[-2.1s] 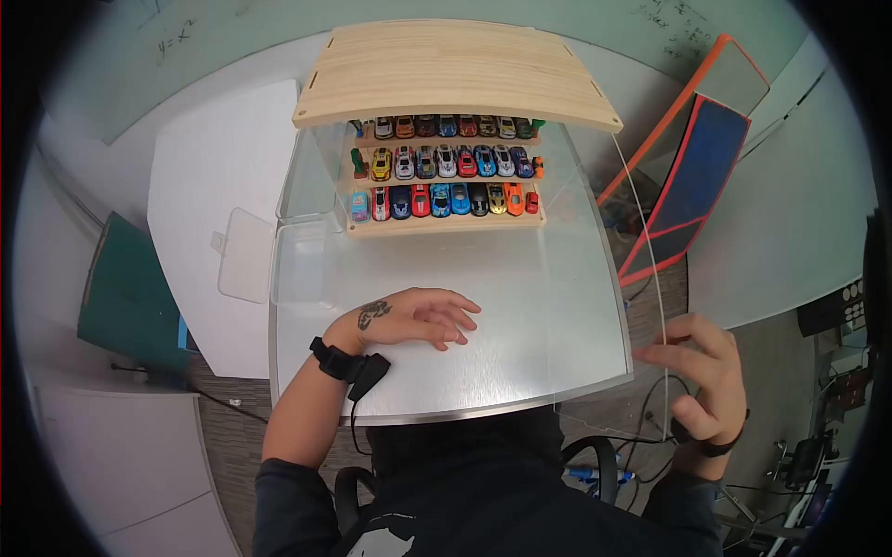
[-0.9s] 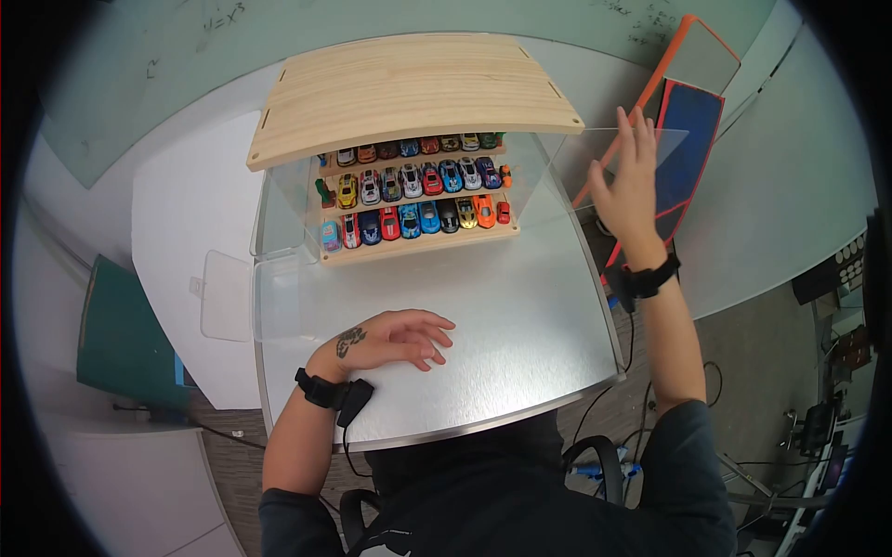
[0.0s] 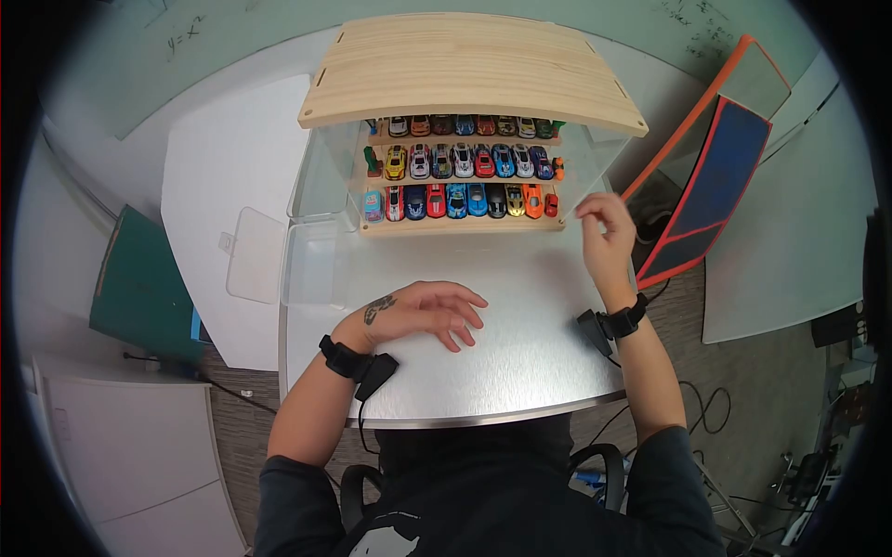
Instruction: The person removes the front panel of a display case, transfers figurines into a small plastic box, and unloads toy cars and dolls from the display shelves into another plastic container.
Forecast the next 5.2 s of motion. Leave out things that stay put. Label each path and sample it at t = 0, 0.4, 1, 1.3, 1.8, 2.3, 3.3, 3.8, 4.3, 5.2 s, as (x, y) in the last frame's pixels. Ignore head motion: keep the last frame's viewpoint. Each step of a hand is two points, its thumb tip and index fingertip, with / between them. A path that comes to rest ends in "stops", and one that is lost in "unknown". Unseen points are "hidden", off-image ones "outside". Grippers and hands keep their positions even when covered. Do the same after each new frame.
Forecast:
small clear lidded box: (309, 263) (309, 263) (309, 263) (309, 263) (309, 263) (309, 263) (395, 286) (503, 295) stops
light blue and pink toy: (374, 206) (374, 206) (374, 206) (374, 206) (379, 199) (484, 271) (536, 266) (496, 290) (512, 325) (512, 325)
dark green and red figurine: (372, 162) (372, 162) (372, 162) (372, 162) (372, 162) (372, 162) (372, 162) (372, 162) (364, 147) (490, 308)
left hand: (461, 321)/(484, 306) (459, 316)/(483, 304) (463, 315)/(484, 304) (466, 305)/(482, 301) (376, 234)/(377, 209) (482, 279)/(474, 260) (434, 321)/(430, 299) (419, 273)/(443, 264) (377, 179)/(381, 141) (439, 167)/(440, 154)
right hand: (584, 219)/(572, 210) (616, 175)/(602, 158) (574, 244)/(560, 242) (530, 246)/(519, 246) (533, 251)/(521, 252) (508, 288)/(500, 252) (531, 255)/(528, 246) (519, 281)/(519, 257) (533, 254)/(525, 236) (534, 251)/(524, 239)

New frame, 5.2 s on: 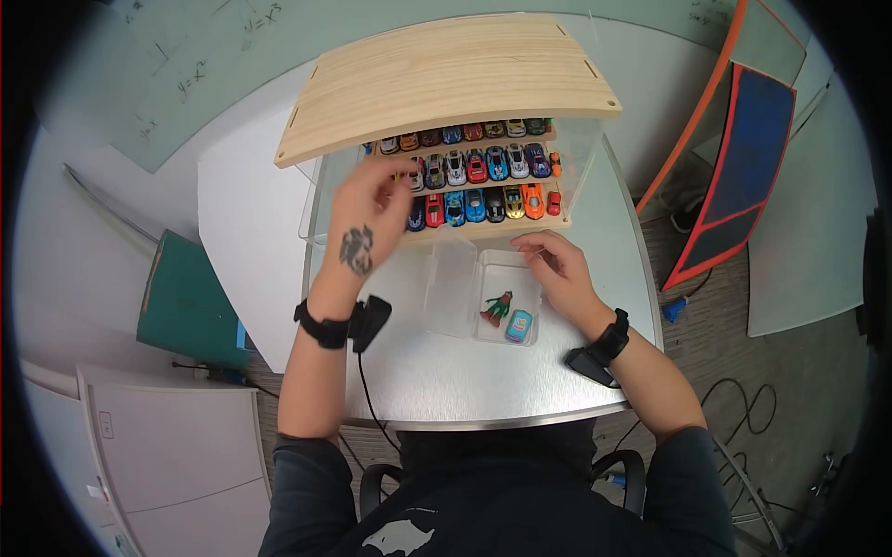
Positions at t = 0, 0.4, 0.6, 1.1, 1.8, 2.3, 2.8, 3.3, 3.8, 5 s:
white and blue figurine: (368, 148) (389, 169) (405, 187) (453, 238) (499, 288) stops
small red figurine: (553, 203) (553, 203) (553, 203) (553, 203) (551, 200) (552, 205) (548, 239) (467, 289) stops
small orange figurine: (555, 163) (555, 163) (555, 163) (555, 163) (555, 163) (555, 163) (555, 163) (552, 158) (540, 167) (406, 313)
left hand: (409, 183)/(411, 170) (369, 150)/(369, 141) (367, 149)/(368, 140) (407, 246)/(408, 228) (415, 235)/(457, 259) (421, 245)/(453, 259) (424, 246)/(453, 259) (427, 247)/(453, 257) (429, 250)/(452, 256) (438, 259)/(453, 259)
right hand: (529, 254)/(517, 243) (528, 254)/(516, 243) (528, 255)/(517, 243) (523, 256)/(513, 246) (540, 236)/(532, 217) (553, 236)/(544, 196) (541, 256)/(538, 228) (530, 194)/(522, 144) (529, 204)/(529, 156) (503, 133)/(523, 114)

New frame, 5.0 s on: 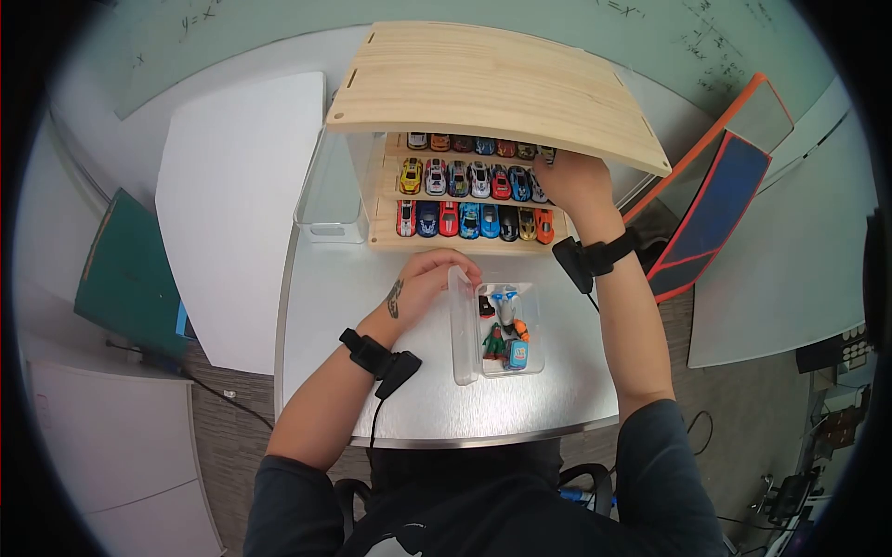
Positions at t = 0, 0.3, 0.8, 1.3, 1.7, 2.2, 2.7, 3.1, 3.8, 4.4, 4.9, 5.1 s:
small clear lidded box: (507, 329) (507, 329) (507, 329) (522, 336) (591, 328) (618, 263) (606, 228) stops
bright green figurine: hidden hidden (511, 327) (610, 224) stops
long clear plastic bin: (332, 189) (332, 189) (332, 189) (332, 189) (332, 189) (332, 189) (332, 189) (332, 189) (332, 189) (321, 186) (371, 271) (424, 323)
left hand: (459, 272)/(473, 273) (459, 271)/(474, 272) (460, 269)/(474, 270) (456, 265)/(472, 266) (460, 266)/(475, 272) (461, 267)/(476, 272) (462, 267)/(476, 271) (460, 265)/(473, 271) (439, 259)/(444, 262) (329, 216)/(313, 236) (457, 326)/(411, 323) (506, 366)/(513, 304)
right hand: (539, 157)/(558, 144) (542, 169)/(559, 148) (532, 334)/(515, 297) (565, 318)/(557, 291) (625, 347)/(629, 308) (626, 287)/(619, 289) (609, 250)/(603, 238) (509, 255)/(497, 254) (520, 264)/(516, 271) (516, 259)/(516, 266) stops

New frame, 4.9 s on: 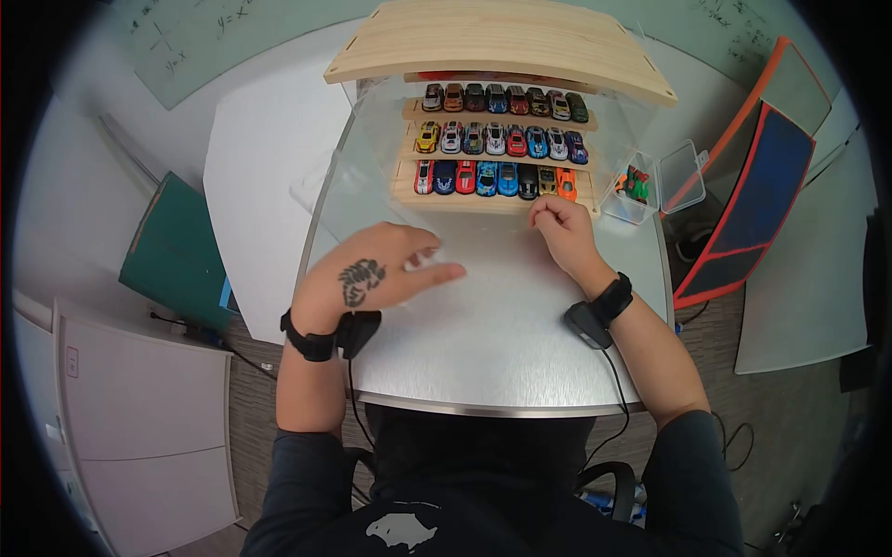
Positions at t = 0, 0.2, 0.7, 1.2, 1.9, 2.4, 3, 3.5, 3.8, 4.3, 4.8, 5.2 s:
long clear plastic bin: (383, 223) (427, 270) (453, 264) (504, 291) (505, 293) stops
red and white toy car: (424, 177) (424, 177) (424, 177) (424, 177) (424, 177) (426, 184) (427, 178) (425, 181) (423, 182) (435, 247) (450, 328) (464, 330)
navy blue toy car: (445, 177) (445, 177) (445, 177) (445, 177) (445, 177) (445, 177) (445, 187) (437, 183) (427, 165) (467, 286) (489, 296) (486, 309)
left hand: (454, 267)/(413, 270) (497, 309)/(511, 243) (382, 228)/(374, 230) (421, 259)/(429, 249) (428, 251)/(436, 247) (422, 191)/(438, 175) (441, 210)/(446, 178) (421, 198)/(434, 179) (414, 177)/(427, 156) (449, 293)/(461, 281) (444, 315)/(442, 306) (461, 309)/(481, 296)
right hand: (537, 215)/(534, 222) (538, 214)/(530, 218) (537, 231)/(518, 226) (587, 267)/(534, 229) (577, 250)/(558, 233) (601, 270)/(563, 241) (600, 269)/(560, 233) (597, 266)/(559, 225) stops

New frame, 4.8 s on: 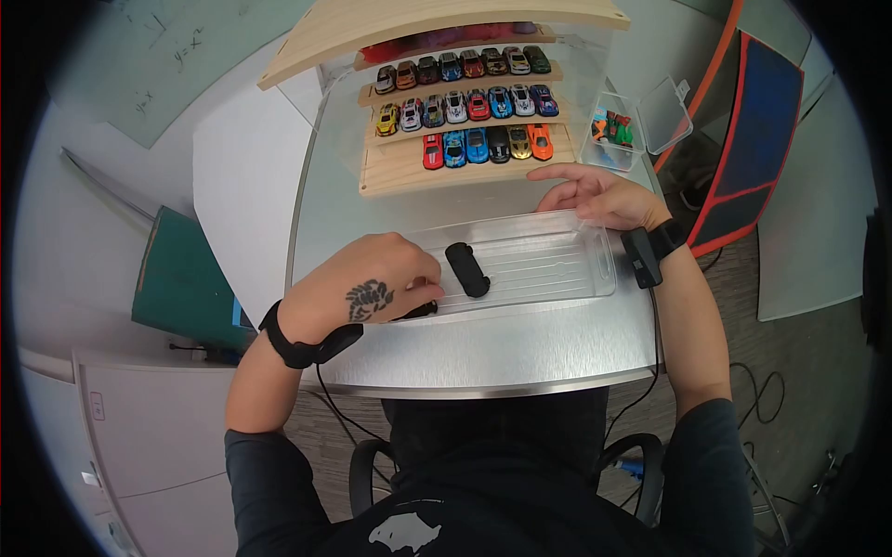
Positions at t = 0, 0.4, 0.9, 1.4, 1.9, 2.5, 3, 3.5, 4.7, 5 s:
red and white toy car: (420, 308) (429, 308) (429, 308) (426, 304) (422, 294) (416, 284) stops
navy blue toy car: (467, 269) (468, 283) stops
red toy car: (432, 152) (432, 152) (432, 152) (432, 152) (432, 152) hidden hidden (427, 180) (497, 277) (497, 277)
blue patterned toy car: (454, 149) (454, 149) (454, 149) (454, 149) (454, 149) (455, 150) (460, 172) (477, 174) (513, 275) (513, 275)
left hand: (422, 296)/(419, 286) (440, 287)/(460, 270) (427, 262)/(421, 262) (417, 305)/(419, 288) (413, 292)/(416, 285) (424, 173)/(443, 142) (443, 182)/(461, 156) (463, 184)/(483, 154) (476, 158)/(491, 135) (492, 167)/(502, 139)

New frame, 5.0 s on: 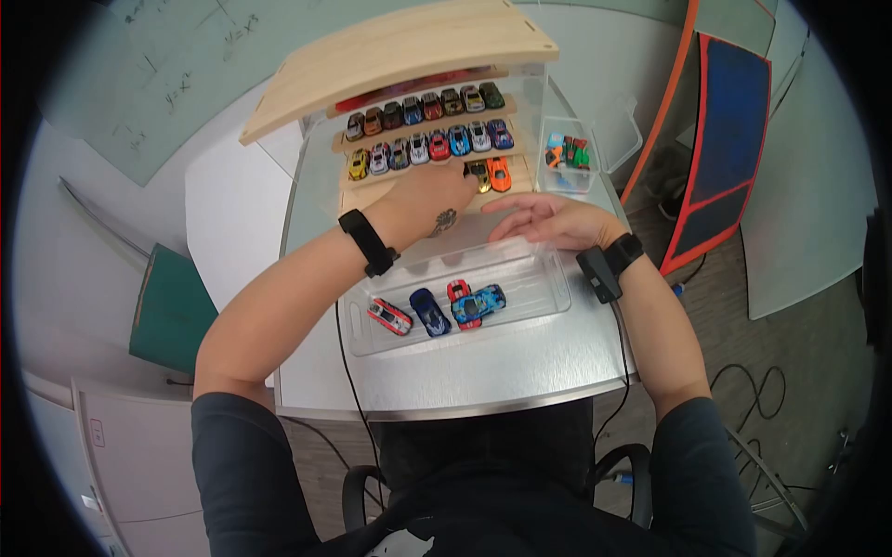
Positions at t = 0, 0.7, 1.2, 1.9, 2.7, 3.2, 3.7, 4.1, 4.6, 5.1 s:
black toy car: (465, 189) (476, 214) (487, 238) (512, 309) (512, 309) (512, 309) (512, 309) (512, 309) (512, 309) hidden
gold toy car: (479, 175) (479, 175) (479, 175) (479, 175) (476, 176) (479, 181) (455, 190) (463, 190) (408, 246) (410, 322)
orange toy car: (499, 174) (499, 174) (499, 174) (499, 174) (498, 179) (483, 178) (468, 177) (478, 179) (416, 227) (391, 293)
left hand: (453, 202)/(462, 176) (450, 206)/(463, 189) (477, 252)/(505, 228) (357, 233)/(374, 234) (357, 246)/(367, 248) (363, 246)/(373, 248) stops
right hand: (525, 239)/(485, 212) (525, 239)/(485, 212) (525, 238)/(486, 210) (520, 238)/(483, 215) (492, 189)/(465, 185) (500, 207)/(470, 195) (480, 218)/(446, 209) (480, 215)/(450, 199) (435, 269)/(381, 267) (409, 306)/(388, 310)

